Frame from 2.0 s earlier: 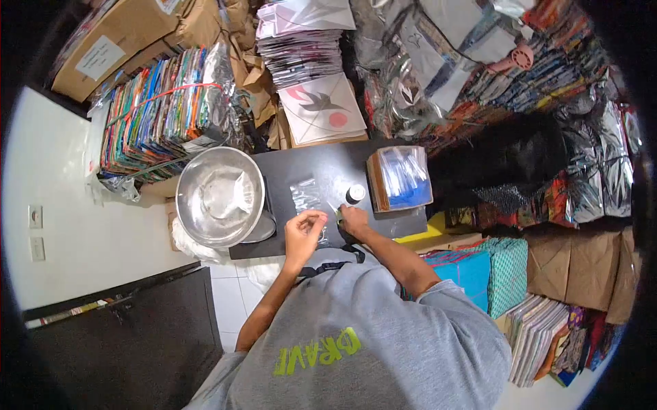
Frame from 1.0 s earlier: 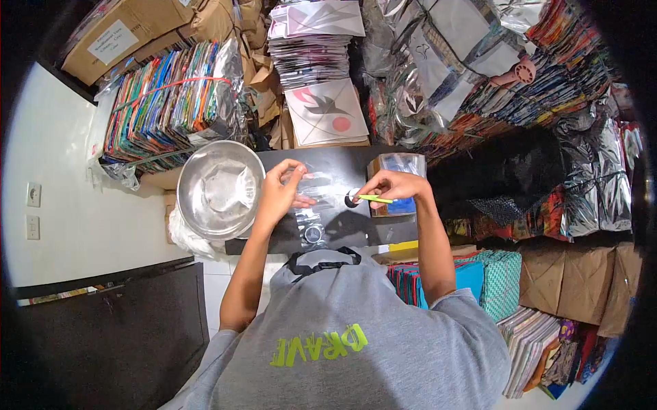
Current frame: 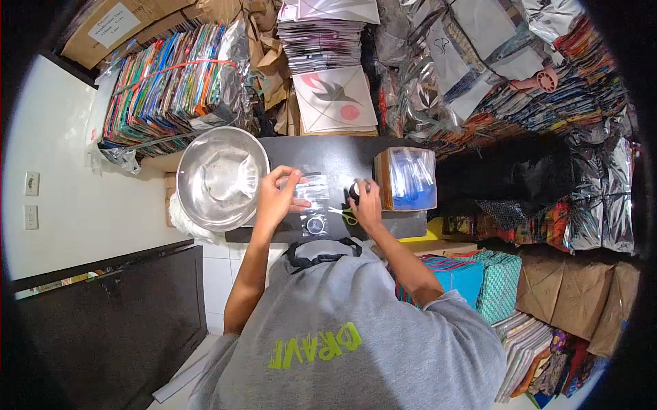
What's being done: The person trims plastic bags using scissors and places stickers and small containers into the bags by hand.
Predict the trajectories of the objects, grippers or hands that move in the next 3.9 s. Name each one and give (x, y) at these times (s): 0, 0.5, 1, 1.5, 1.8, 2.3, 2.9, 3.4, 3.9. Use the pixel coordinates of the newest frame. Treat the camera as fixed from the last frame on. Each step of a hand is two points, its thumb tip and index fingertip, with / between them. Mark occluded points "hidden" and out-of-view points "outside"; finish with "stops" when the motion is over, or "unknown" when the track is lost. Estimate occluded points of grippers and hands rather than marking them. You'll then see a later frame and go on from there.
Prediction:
green-handled scissors: (345, 214) (345, 214) (345, 214) (345, 214) (345, 214) (345, 214) (346, 213) (347, 222) (362, 199)
small purple cylindrical container: (357, 191) (354, 168) (344, 172) (341, 169) (344, 168) (352, 181) stops
right hand: (352, 200)/(358, 181) (354, 169)/(354, 156) (348, 169)/(337, 167) (346, 166)/(334, 163) (348, 166)/(337, 159) (349, 186)/(358, 172) (355, 218)/(354, 213) (355, 225)/(355, 218) (368, 208)/(355, 197)

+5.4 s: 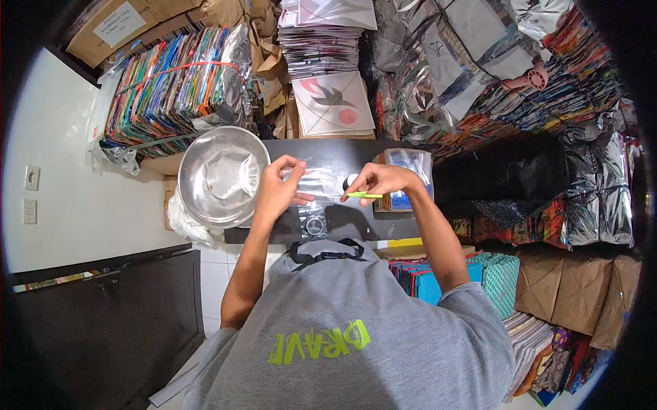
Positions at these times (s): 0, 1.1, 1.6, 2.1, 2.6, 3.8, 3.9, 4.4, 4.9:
green-handled scissors: (357, 195) (349, 198) (343, 195) (339, 194) (333, 192) (332, 188) (334, 188) (337, 186) (330, 187)
clear plastic bag: (318, 182) (314, 187) (311, 186) (310, 182) (307, 182) (307, 181) (307, 181) (309, 184) (305, 181)
left hand: (303, 164)/(303, 169) (300, 167)/(302, 170) (298, 166)/(299, 170) (298, 163)/(298, 168) (296, 163)/(297, 167) (294, 161)/(295, 167) (295, 161)/(297, 166) (303, 177)/(306, 171) (289, 161)/(304, 169)
right hand: (361, 209)/(343, 199) (352, 210)/(337, 207) (345, 209)/(331, 205) (341, 207)/(329, 203) (334, 206)/(323, 203) (333, 201)/(326, 200) (335, 199)/(328, 198) (340, 199)/(333, 198) (333, 200)/(327, 199)

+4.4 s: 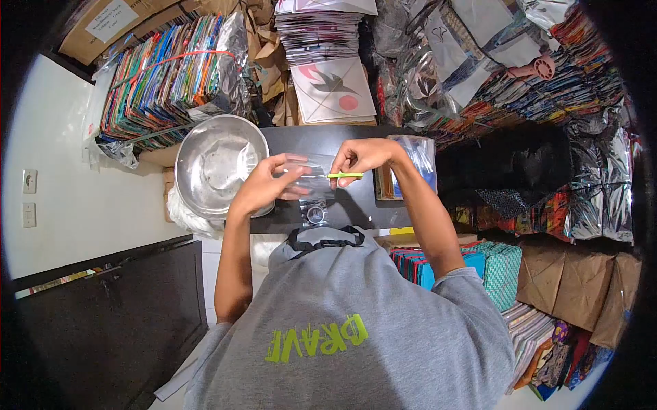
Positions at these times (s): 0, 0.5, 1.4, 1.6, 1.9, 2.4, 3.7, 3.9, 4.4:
green-handled scissors: (338, 175) (331, 177) (319, 174) (317, 175) (322, 174) (312, 173) (307, 177) (313, 175) (345, 204)
clear plastic bag: (309, 173) (304, 170) (295, 169) (295, 168) (295, 168) (291, 170) (294, 167) (295, 164) (308, 160)
left hand: (302, 166)/(306, 160) (287, 149)/(304, 157) (279, 144)/(295, 143) (279, 144)/(294, 141) (279, 144)/(294, 141) (279, 142)/(293, 137) (284, 143)/(296, 137) (284, 142)/(297, 136) (292, 142)/(306, 140)
right hand: (341, 188)/(334, 187) (333, 189)/(327, 188) (320, 187)/(314, 185) (319, 188)/(315, 186) (323, 187)/(317, 188) (313, 186)/(309, 184) (312, 192)/(307, 190) (317, 188)/(310, 184) (355, 209)/(355, 201)

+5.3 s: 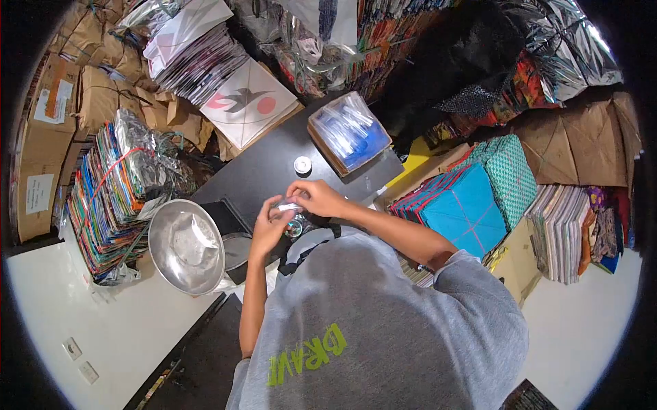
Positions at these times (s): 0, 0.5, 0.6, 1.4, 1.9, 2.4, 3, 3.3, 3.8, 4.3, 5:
green-handled scissors: (318, 204) (322, 205) (322, 205) (322, 205) (322, 205) (322, 205) (304, 212) (297, 222) stops
clear plastic bag: (288, 206) (311, 181) (331, 152) (348, 135) (349, 135) (344, 129) hidden hidden hidden hidden hidden
clear plastic bag: (281, 208) (281, 208) (281, 208) (281, 208) (281, 208) (281, 208) (281, 208) (277, 203) (273, 208) (280, 211) (269, 198)
left hand: (287, 209)/(285, 200) (275, 202)/(276, 198) (272, 205)/(273, 201) (272, 218)/(271, 213) (274, 219)/(274, 214) (271, 222)/(272, 217) (273, 220)/(272, 198) (265, 206)/(260, 204) (256, 210)/(259, 214) (253, 202)/(262, 203) (265, 215)/(236, 198)
right hand: (293, 202)/(289, 194) (308, 183)/(309, 174) (340, 155)/(344, 148) (351, 134)/(357, 129) (369, 140)/(366, 130) (355, 138)/(358, 134) (324, 210)/(320, 202) (303, 210)/(298, 190) (278, 201)/(285, 206) (293, 235)/(289, 227) (276, 182)/(279, 188)

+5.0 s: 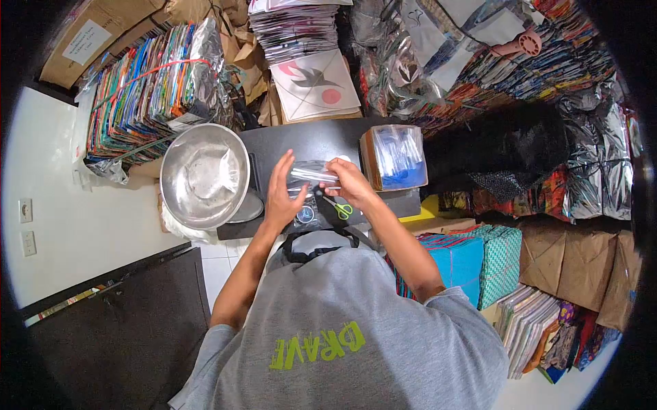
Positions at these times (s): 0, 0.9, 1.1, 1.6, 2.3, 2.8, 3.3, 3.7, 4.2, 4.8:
small purple cylindrical container: (342, 162) (342, 162) hidden hidden hidden hidden hidden (336, 163) (329, 122) (307, 131)
clear plastic bag: (312, 173) (297, 172) (300, 177) (301, 168) (295, 153) (294, 153) (290, 153) (275, 155) (273, 153) (280, 150)
left hand: (304, 186)/(293, 155) (287, 161)/(280, 157) (297, 163)/(287, 175) (298, 173)/(287, 154) (275, 139)/(258, 133) (274, 141)/(273, 143) (293, 151)/(287, 126) (283, 157)/(274, 132) (280, 160)/(272, 129) (286, 154)/(275, 125)
right hand: (328, 164)/(327, 169) (307, 189)/(302, 181) (310, 182)/(303, 155) (311, 162)/(304, 149) (306, 136)/(308, 128) (309, 133)/(300, 121) (303, 139)/(297, 121) (332, 183)/(333, 151) (338, 122)/(329, 110) (315, 123)/(311, 125)

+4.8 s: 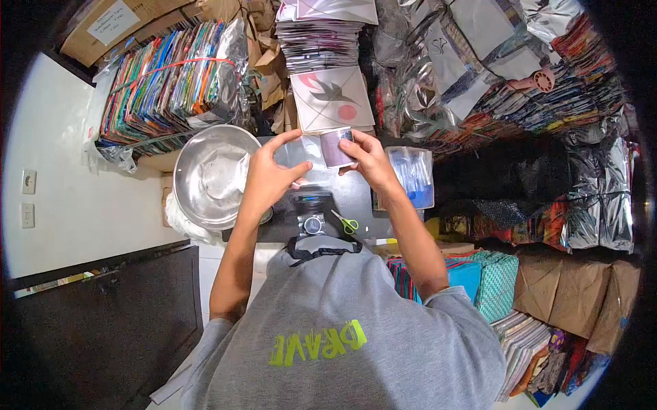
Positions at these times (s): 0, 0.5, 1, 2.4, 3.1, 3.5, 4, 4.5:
green-handled scissors: (346, 222) (346, 222) (346, 222) (351, 218) (362, 184) (356, 184) stops
small purple cylindrical container: (338, 148) (336, 147) (345, 164) (349, 185) stops
left hand: (309, 166)/(301, 137) (307, 165)/(299, 135) (294, 158)/(293, 136) (255, 138)/(295, 140) (265, 141)/(306, 143) (262, 141)/(303, 143) stops
right hand: (341, 140)/(335, 140) (340, 140)/(332, 138) (339, 172)/(350, 156) (357, 223)/(348, 217) (372, 197)/(350, 189) (366, 197)/(346, 189) (367, 198)/(344, 192) (363, 198)/(341, 191)

